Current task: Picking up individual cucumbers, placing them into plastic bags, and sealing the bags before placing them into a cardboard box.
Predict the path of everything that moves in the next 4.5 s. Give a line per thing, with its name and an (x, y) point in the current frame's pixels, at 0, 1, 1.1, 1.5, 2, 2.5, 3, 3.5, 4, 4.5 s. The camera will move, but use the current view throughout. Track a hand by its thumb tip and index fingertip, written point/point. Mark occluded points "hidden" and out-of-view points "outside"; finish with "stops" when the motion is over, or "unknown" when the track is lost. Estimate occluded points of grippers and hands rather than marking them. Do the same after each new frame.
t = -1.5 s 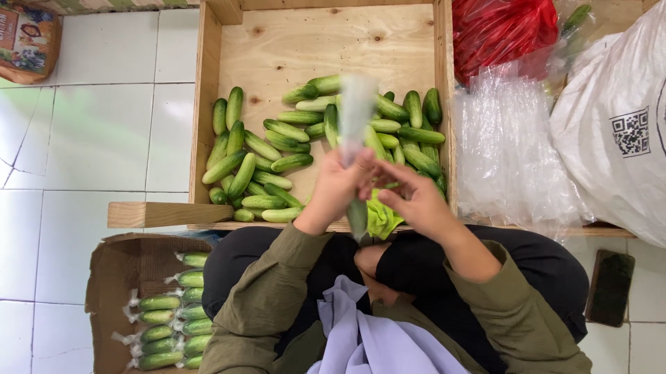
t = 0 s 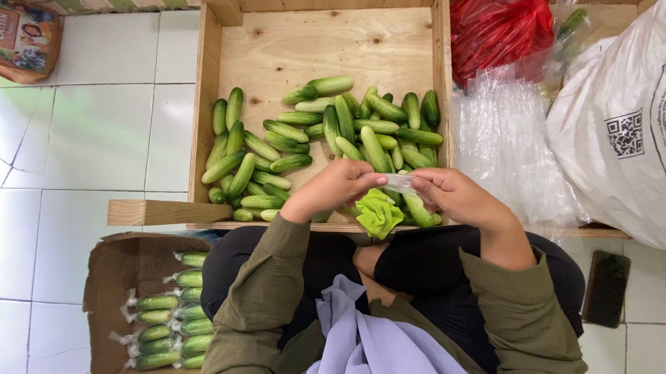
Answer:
cucumber in clear plastic bag: (394, 190) (419, 195) (411, 180) (404, 167) (389, 175) (373, 223) (371, 248) (376, 251) (361, 253) (354, 271)
left hand: (386, 174)/(372, 192) (380, 153)/(383, 149) (376, 152)/(375, 151) (396, 159)/(390, 159) (390, 167)/(385, 166) (376, 229)/(371, 224) (359, 254)/(362, 257) (368, 261)/(364, 258) (361, 262)/(357, 260) (355, 260)/(350, 262)
right hand: (408, 179)/(416, 202) (374, 179)/(382, 164) (363, 173)/(358, 177) (373, 176)/(370, 200) (369, 188)/(363, 199) (369, 236)/(371, 259) (378, 251)/(378, 263) (387, 247)/(394, 263) (381, 242)/(376, 228) (371, 246)/(372, 246)

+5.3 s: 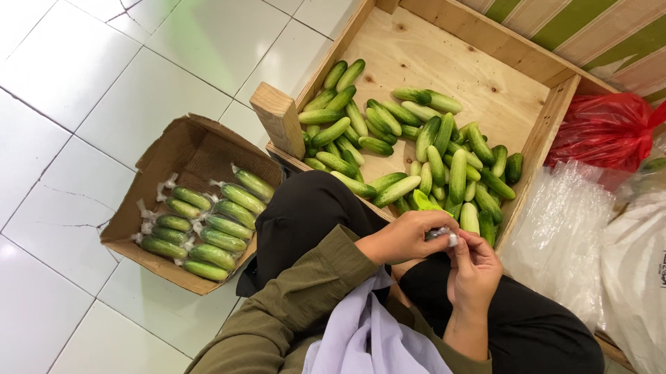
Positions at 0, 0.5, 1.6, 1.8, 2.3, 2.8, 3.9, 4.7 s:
cucumber in clear plastic bag: (441, 237) (419, 241) (212, 176) (196, 161) (221, 173) (209, 172) (204, 194) (204, 194)
left hand: (452, 238)/(457, 232) (429, 246)/(427, 231) (215, 197)/(215, 189) (228, 195)/(224, 189) (197, 201)/(189, 201) (180, 210)/(177, 205) (181, 209)/(181, 207) (207, 211)/(209, 206)
right hand: (458, 239)/(458, 233) (439, 226)/(439, 233) (199, 183)/(202, 177) (188, 162)/(181, 164) (215, 181)/(219, 171) (218, 192)/(207, 166) (228, 181)/(210, 168) (223, 190)/(223, 170)

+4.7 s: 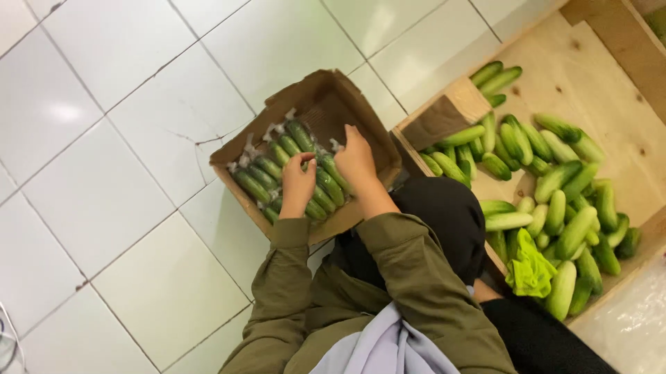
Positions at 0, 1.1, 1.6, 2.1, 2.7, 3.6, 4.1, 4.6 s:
lime green cloth: (531, 269) (537, 260) (534, 259) (531, 257) (563, 268) (571, 284) stops
green cucumber with pale end: (496, 208) (496, 208) (496, 208) (502, 201) (565, 247) (534, 302) (553, 271) (567, 274)
left hand: (313, 162)/(314, 157) (525, 215)/(521, 211) (501, 203)/(489, 195) (519, 207)/(496, 192) (589, 218)/(576, 236) (581, 293)/(548, 298) (603, 261)/(577, 244) (597, 265)/(586, 264)
right hand: (344, 149)/(349, 127) (514, 275)/(536, 262) (508, 272)/(534, 262) (504, 269)/(530, 259) (568, 281)/(584, 274) (592, 295)/(594, 294) (570, 290)/(604, 286) (572, 293)/(601, 290)

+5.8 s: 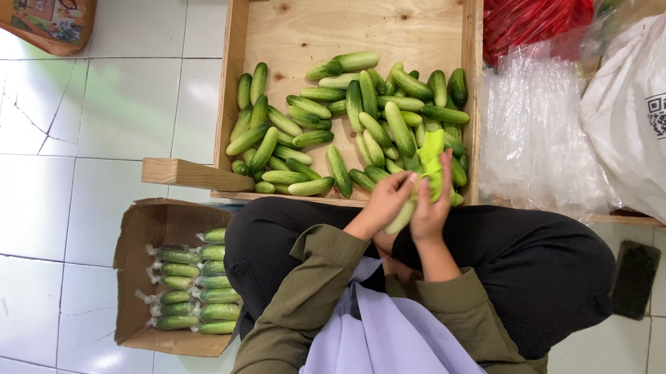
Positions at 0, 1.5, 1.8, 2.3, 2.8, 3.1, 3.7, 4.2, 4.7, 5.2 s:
lime green cloth: (432, 161) (381, 173) (415, 165) (380, 182) (407, 168) (369, 187) (399, 177) (405, 170) (429, 162) (435, 177)
green cucumber with pale end: (408, 205) (368, 174) (399, 207) (372, 183) (394, 199) (358, 171) (388, 193) (389, 185) (407, 207) (409, 216)
left hand: (416, 178)/(418, 171) (374, 148)/(363, 152) (408, 167)/(412, 172) (361, 156)/(373, 158) (399, 161)/(405, 163) (338, 148)/(342, 138) (386, 162)/(395, 160) (381, 157)/(388, 160) (415, 173)/(422, 175) (425, 182)/(429, 187)
right hand: (428, 181)/(446, 155) (380, 197)/(389, 166) (413, 183)/(428, 158) (375, 205)/(387, 175) (396, 191)/(419, 160) (364, 210)/(380, 176) (387, 199)/(414, 163) (396, 192)/(410, 161) (418, 183)/(436, 152) (432, 171)/(438, 172)

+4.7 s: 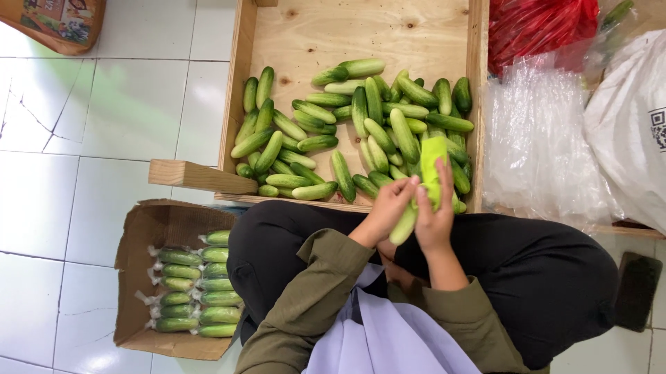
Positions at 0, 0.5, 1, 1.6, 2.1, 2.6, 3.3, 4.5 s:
lime green cloth: (433, 168) (438, 183) (380, 194) (412, 176) (415, 192) (394, 204) (390, 192) (430, 182)
green cucumber with pale end: (410, 213) (412, 222) (372, 174) (406, 183) (402, 185) (377, 181) (372, 179) (410, 205)
left hand: (419, 179)/(426, 181) (428, 188)/(432, 194) (353, 157)/(365, 162) (403, 177)/(412, 158) (403, 175)/(409, 173) (352, 158)/(382, 158) (371, 155)/(379, 158) (424, 183)/(418, 178)
right hand: (422, 189)/(440, 159) (436, 178)/(442, 179) (370, 211)/(375, 188) (408, 190)/(413, 172) (409, 185)/(403, 179) (381, 191)/(380, 197) (381, 204)/(393, 183) (437, 189)/(430, 181)

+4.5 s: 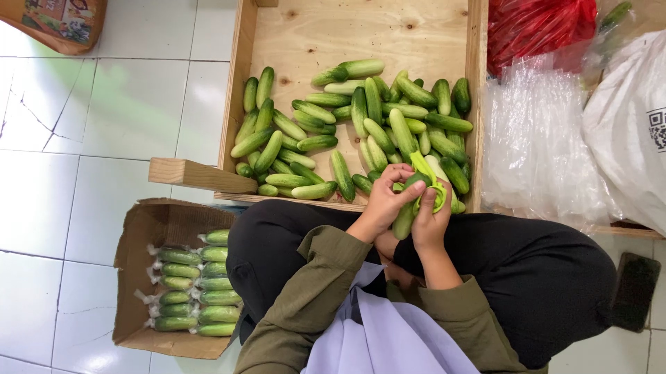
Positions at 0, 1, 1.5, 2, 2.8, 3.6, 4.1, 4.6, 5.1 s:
lime green cloth: (429, 181) (400, 195) (400, 198) (403, 198) (427, 181) (427, 177) (421, 167) (395, 178) (414, 173)
green cucumber with pale end: (409, 205) (382, 191) (374, 185) (372, 178) (408, 206) (404, 218) (394, 198) (369, 176) (410, 189)
left hand: (423, 182)/(418, 177) (388, 162)/(379, 164) (344, 153)/(353, 145) (339, 156)/(346, 143) (415, 182)/(422, 169) (426, 188)/(420, 195) (410, 174)/(408, 169) (363, 156)/(349, 149) (398, 166)/(380, 167)
right hand: (436, 188)/(429, 180) (389, 191)/(386, 184) (392, 192)/(390, 202) (401, 191)/(395, 194) (425, 182)/(420, 179) (427, 176)/(427, 171) (405, 185)/(421, 162) (393, 194)/(396, 173) (405, 200)/(437, 176)

